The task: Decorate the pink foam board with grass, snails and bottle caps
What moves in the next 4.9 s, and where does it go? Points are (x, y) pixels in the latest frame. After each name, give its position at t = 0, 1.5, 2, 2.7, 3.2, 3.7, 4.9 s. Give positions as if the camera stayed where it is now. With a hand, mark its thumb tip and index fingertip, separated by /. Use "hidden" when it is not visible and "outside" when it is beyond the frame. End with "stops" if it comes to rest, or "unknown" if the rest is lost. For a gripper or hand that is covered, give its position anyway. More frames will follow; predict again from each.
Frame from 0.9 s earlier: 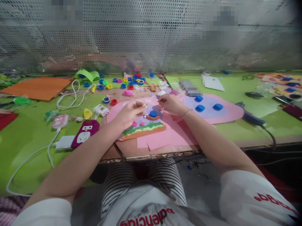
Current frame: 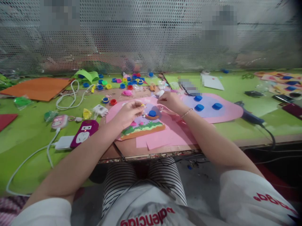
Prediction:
right hand: (159, 102)/(157, 103) (154, 105)/(156, 104) (152, 108)/(152, 105) (151, 110)/(148, 104) (151, 110)/(150, 108) (151, 108)/(149, 105) (150, 110)/(146, 105)

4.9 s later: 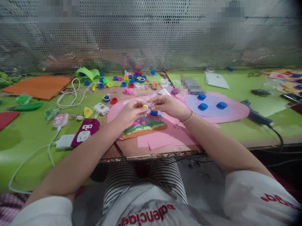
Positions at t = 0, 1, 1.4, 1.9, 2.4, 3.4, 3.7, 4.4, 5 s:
left hand: (148, 109)/(144, 106) (148, 109)/(145, 106) (148, 109)/(144, 106) (144, 101)/(143, 98) (112, 99)/(107, 103) (149, 111)/(145, 106) stops
right hand: (152, 109)/(148, 103) (150, 110)/(151, 109) (150, 109)/(150, 109) (149, 105)/(157, 114) (149, 112)/(150, 113) (148, 104)/(156, 111) stops

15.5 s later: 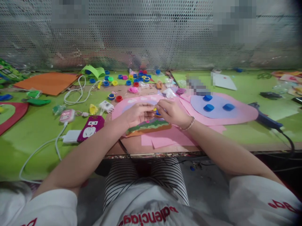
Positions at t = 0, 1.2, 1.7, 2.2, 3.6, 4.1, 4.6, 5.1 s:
right hand: (157, 107)/(160, 113) (170, 97)/(170, 102) (167, 102)/(165, 103) (170, 99)/(167, 99) (167, 100)/(166, 101) (167, 98)/(164, 100) (166, 101)/(164, 101) (167, 98)/(164, 100)

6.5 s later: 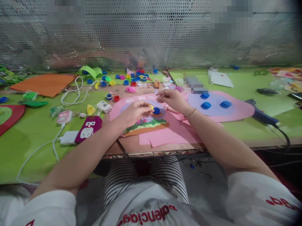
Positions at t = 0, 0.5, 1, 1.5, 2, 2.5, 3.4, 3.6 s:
right hand: (156, 98)/(156, 97) (156, 96)/(156, 99) (153, 101)/(150, 98) (152, 102)/(149, 98) (153, 102)/(150, 98) (153, 103)/(150, 98) (153, 105)/(148, 98) (155, 101)/(149, 97)

